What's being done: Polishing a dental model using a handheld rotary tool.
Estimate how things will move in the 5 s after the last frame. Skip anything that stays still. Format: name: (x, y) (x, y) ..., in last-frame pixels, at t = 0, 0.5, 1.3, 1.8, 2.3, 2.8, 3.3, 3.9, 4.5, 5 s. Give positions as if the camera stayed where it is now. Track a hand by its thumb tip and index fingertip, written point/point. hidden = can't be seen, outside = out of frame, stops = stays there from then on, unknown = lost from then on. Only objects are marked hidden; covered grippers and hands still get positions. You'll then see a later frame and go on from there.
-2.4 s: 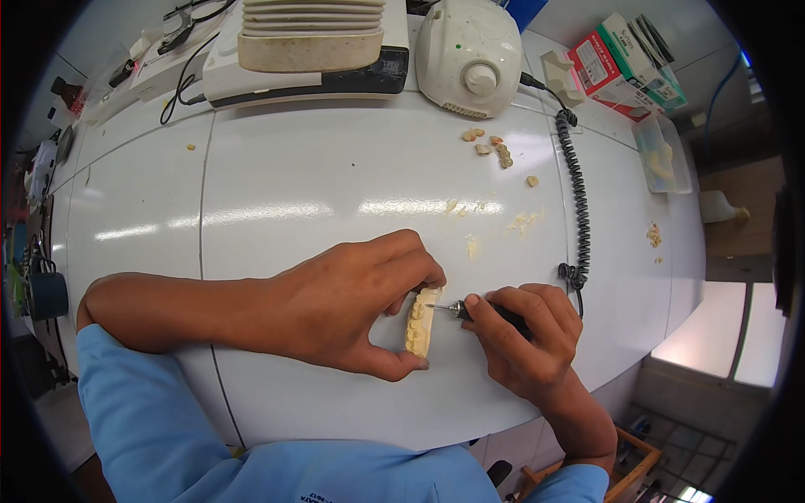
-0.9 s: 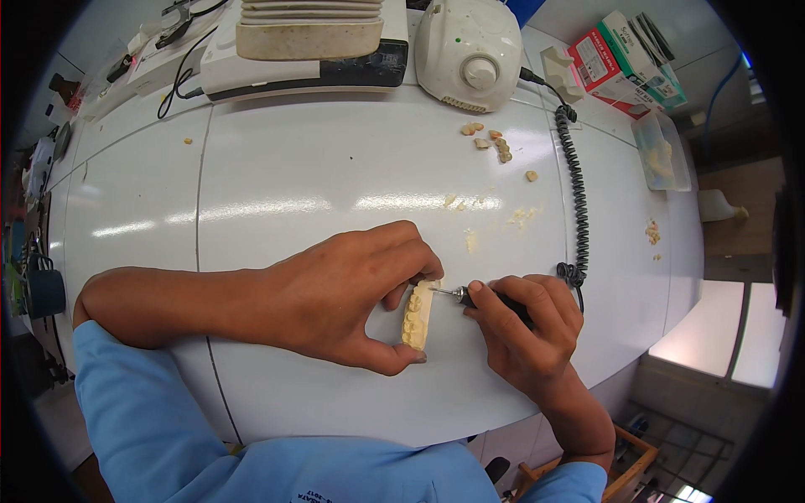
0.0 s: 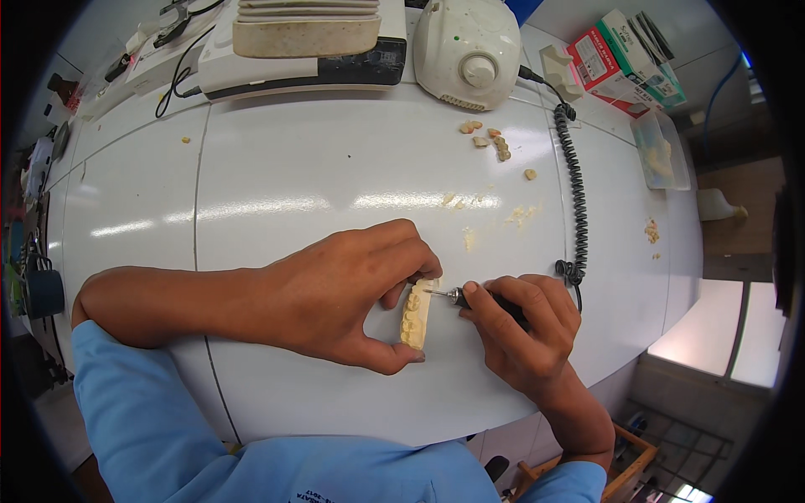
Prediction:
yellow plaster dental model: (416, 313) (418, 311) (410, 301) (368, 240) (329, 222) (355, 218) (395, 277) (402, 297) stops
black rotary tool handpiece with coiled cord: (498, 304) (503, 302) (515, 294) (526, 278) (521, 277) (521, 278) (524, 282) (493, 314) stops
left hand: (400, 359)/(433, 280) (401, 357)/(435, 280) (395, 348)/(433, 271) (350, 284)/(405, 213) (319, 264)/(362, 190) (338, 278)/(390, 186) (373, 325)/(423, 241) (392, 331)/(415, 265) (396, 338)/(413, 270) (395, 337)/(414, 271)
right hand: (465, 311)/(466, 285) (468, 310)/(469, 283) (478, 297)/(486, 273) (499, 272)/(512, 254) (494, 273)/(508, 255) (493, 275)/(509, 256) (492, 278)/(507, 259) (463, 316)/(460, 297) (467, 321)/(457, 301) (469, 322)/(457, 305)

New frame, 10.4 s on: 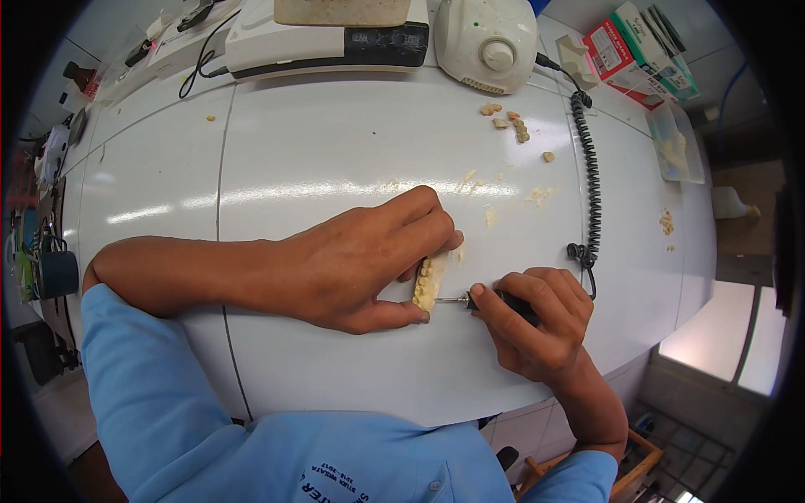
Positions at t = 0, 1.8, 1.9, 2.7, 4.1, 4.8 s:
left hand: (412, 309)/(456, 242) (409, 311)/(451, 247) (409, 312)/(450, 247) (411, 325)/(440, 256) (405, 314)/(450, 253) (404, 314)/(450, 252)

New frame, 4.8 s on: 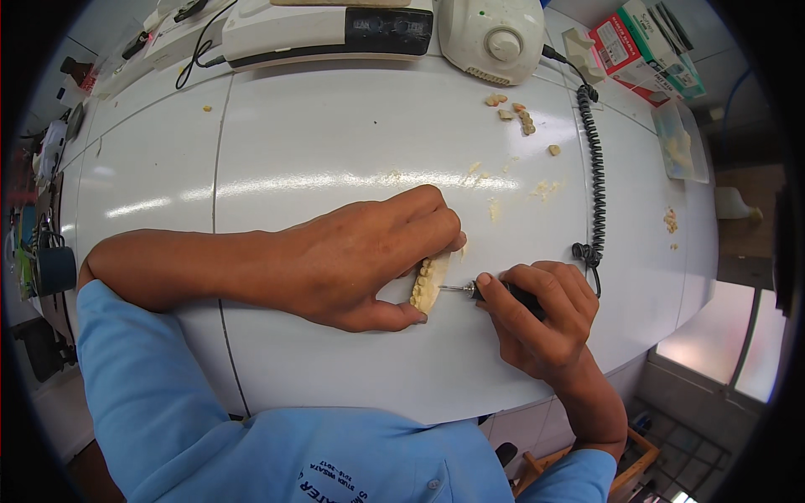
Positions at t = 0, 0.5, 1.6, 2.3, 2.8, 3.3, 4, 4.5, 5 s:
yellow plaster dental model: (429, 282) (429, 276) (384, 159) (374, 267) (395, 290) stops
black rotary tool handpiece with coiled cord: (516, 296) (536, 276) (545, 227) (512, 270) (492, 287) (490, 285) (490, 287) (485, 293) (484, 293)
left hand: (406, 309)/(453, 245) (406, 304)/(459, 239) (361, 206)/(417, 142) (369, 312)/(396, 217) (387, 328)/(418, 241) (381, 338)/(389, 282) (375, 334)/(385, 285) stops
right hand: (485, 298)/(478, 277) (497, 279)/(501, 252) (515, 235)/(537, 204) (480, 281)/(486, 257) (462, 298)/(452, 275) (473, 292)/(448, 270) (471, 296)/(444, 277) stops

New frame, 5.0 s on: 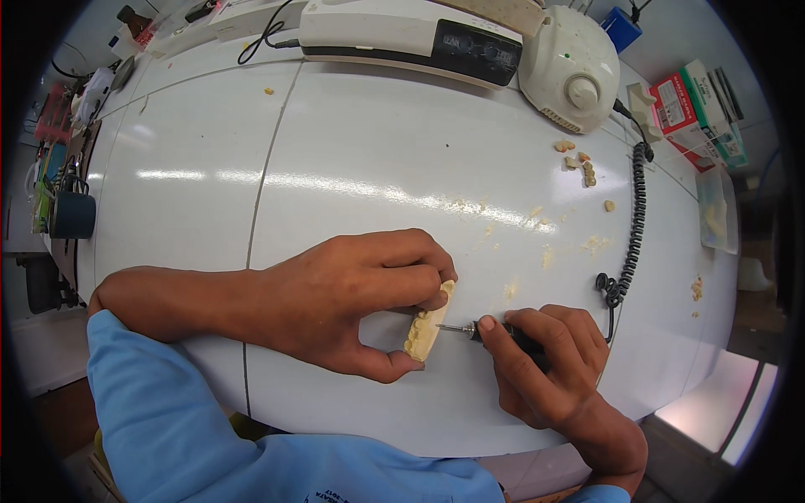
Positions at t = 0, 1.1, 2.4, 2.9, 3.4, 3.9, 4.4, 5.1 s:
black rotary tool handpiece with coiled cord: (518, 337) (526, 330) (526, 328) (530, 323) (528, 322) (521, 327) (520, 335) hidden
left hand: (402, 358)/(425, 313) (407, 363)/(466, 278) stops

